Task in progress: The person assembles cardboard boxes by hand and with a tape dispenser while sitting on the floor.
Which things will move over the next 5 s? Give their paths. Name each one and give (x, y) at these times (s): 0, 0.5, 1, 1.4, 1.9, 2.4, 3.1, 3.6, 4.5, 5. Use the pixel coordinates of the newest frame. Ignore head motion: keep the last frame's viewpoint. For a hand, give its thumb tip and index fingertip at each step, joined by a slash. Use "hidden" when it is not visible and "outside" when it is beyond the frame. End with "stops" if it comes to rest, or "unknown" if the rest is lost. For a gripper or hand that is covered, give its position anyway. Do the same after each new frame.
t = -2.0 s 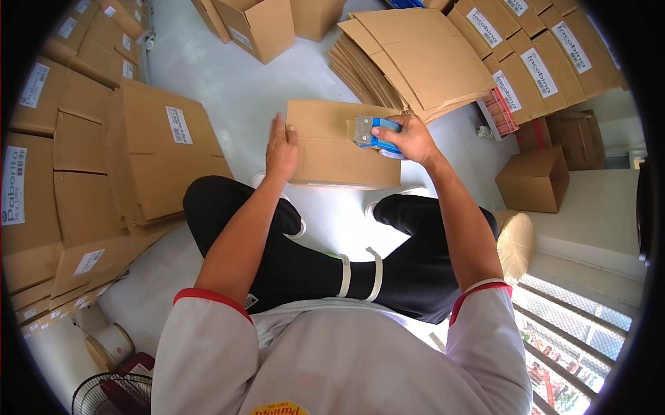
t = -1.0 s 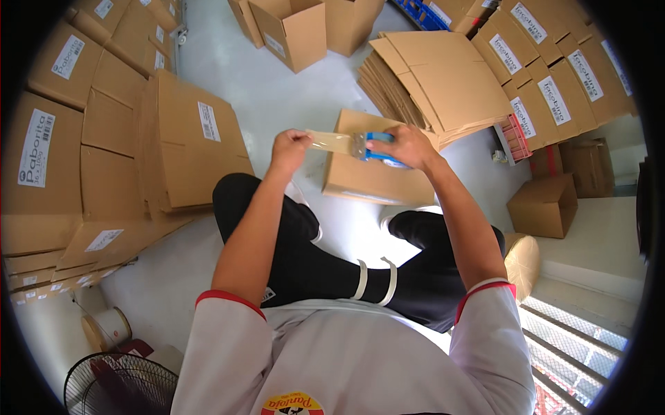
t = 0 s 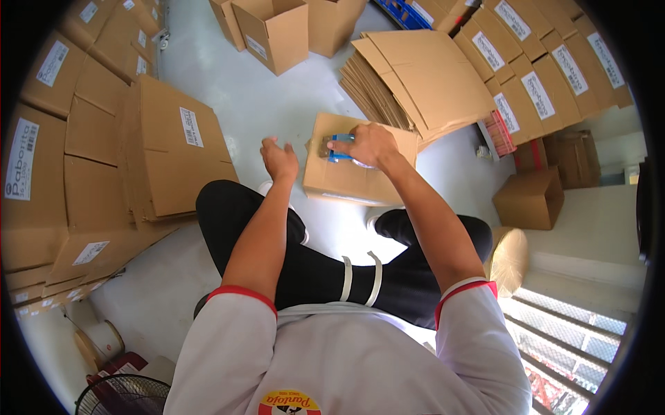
small brown cardboard box: (361, 163) (365, 162) (372, 158) (383, 161) (383, 174) (359, 209) stops
blue tape dispenser: (344, 148) (341, 146) (382, 157) (425, 176) (442, 178) (427, 160) (413, 152) (410, 149) (434, 163) (413, 164)
left hand: (296, 142)/(278, 139) (302, 111)/(298, 111) (306, 177)/(322, 121) (304, 174)/(324, 120) (390, 187)/(399, 166) (373, 170)/(363, 147) (379, 129)/(385, 143) (379, 137)/(378, 141) (306, 147)/(301, 147) (315, 150)/(316, 149)
right hand: (331, 144)/(356, 142) (329, 141)/(352, 142) (370, 158)/(387, 148) (422, 178)/(436, 173) (414, 186)/(420, 177) (427, 165)/(432, 158) (416, 157)/(414, 140) (415, 154)/(412, 140) (433, 168)/(444, 151) (409, 152)/(419, 164)

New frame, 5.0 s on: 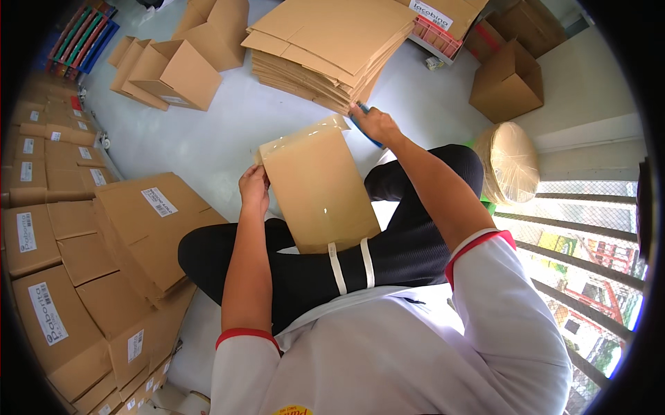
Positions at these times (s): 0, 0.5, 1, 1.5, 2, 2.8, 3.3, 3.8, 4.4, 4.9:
small brown cardboard box: (320, 189) (319, 187) (318, 196) (318, 199) (317, 202) (324, 202) (320, 206) (314, 197) (303, 164) (322, 167)
blue tape dispenser: (363, 120) (358, 138) (349, 117) (353, 119) (350, 115) (291, 143) (352, 79) (372, 66) (383, 55) (383, 52)
left hand: (264, 163)/(266, 161) (263, 157)/(257, 154) (288, 155)/(286, 155) (284, 155)/(287, 156) (282, 164)/(286, 164) (278, 167)/(290, 169) (337, 167)/(336, 154) (357, 191)/(354, 184) (306, 140)/(279, 126) (291, 133)/(264, 115)
right hand: (348, 113)/(370, 116) (341, 134)/(362, 129) (330, 140)/(336, 136) (332, 136)/(334, 139) (334, 111)/(352, 98) (294, 163)/(293, 136) (347, 77)/(355, 81) (373, 63)/(372, 69) (382, 53)/(384, 52) (379, 54)/(384, 49)

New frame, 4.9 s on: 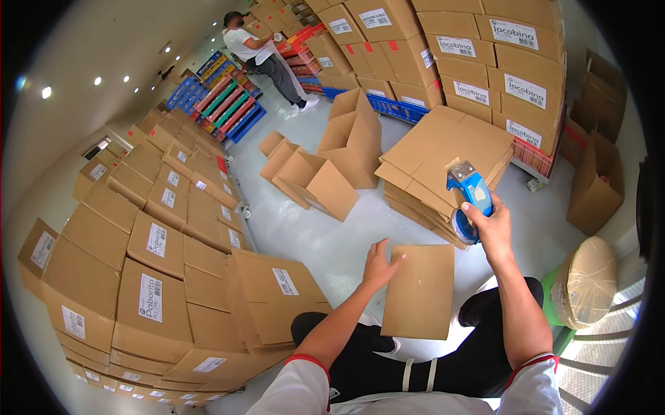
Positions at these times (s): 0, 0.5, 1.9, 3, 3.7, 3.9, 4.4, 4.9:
small brown cardboard box: (419, 290) (417, 301) (415, 316) stops
blue tape dispenser: (470, 199) (472, 204) (449, 216) (449, 217) (448, 218) (447, 218) (447, 218) (434, 235)
left hand: (405, 257)/(386, 239) (435, 275)/(425, 249) (411, 283)/(408, 279) (407, 279)/(404, 279) (407, 279)/(404, 278) (407, 279)/(405, 279) (407, 279)/(405, 278) (399, 266)/(398, 266)
right hand: (464, 204)/(473, 194) (466, 208)/(475, 198) (447, 220)/(454, 207) (446, 221)/(454, 208) unknown

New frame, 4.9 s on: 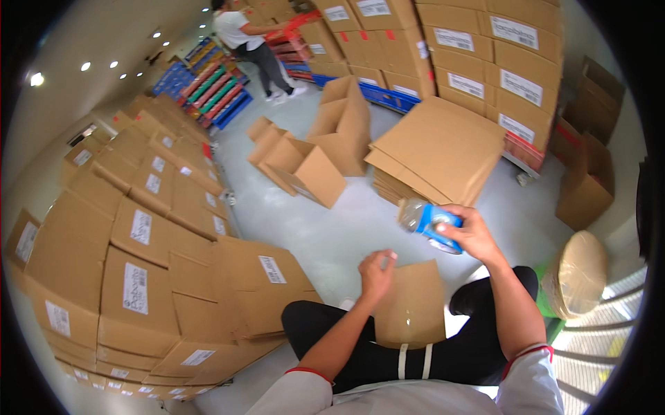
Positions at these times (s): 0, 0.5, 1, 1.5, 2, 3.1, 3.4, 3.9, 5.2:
blue tape dispenser: (431, 222) (419, 252) (438, 247) (471, 243) (469, 244) (456, 259) (455, 262) (456, 249) (452, 238)
left hand: (393, 254)/(392, 254) (376, 242)/(398, 250) (358, 260)/(360, 259) (361, 271)/(358, 270) (360, 270)/(358, 269) (375, 262)/(376, 265) (375, 263)/(383, 266) (375, 262)/(377, 262) (393, 264)/(393, 262)
right hand: (435, 226)/(435, 211) (424, 258)/(422, 236) (435, 253)/(441, 236) (471, 248)/(480, 227) (468, 249)/(478, 230) (442, 247)/(460, 255) (443, 251)/(457, 260) (445, 255)/(452, 245) (430, 258)/(434, 256)

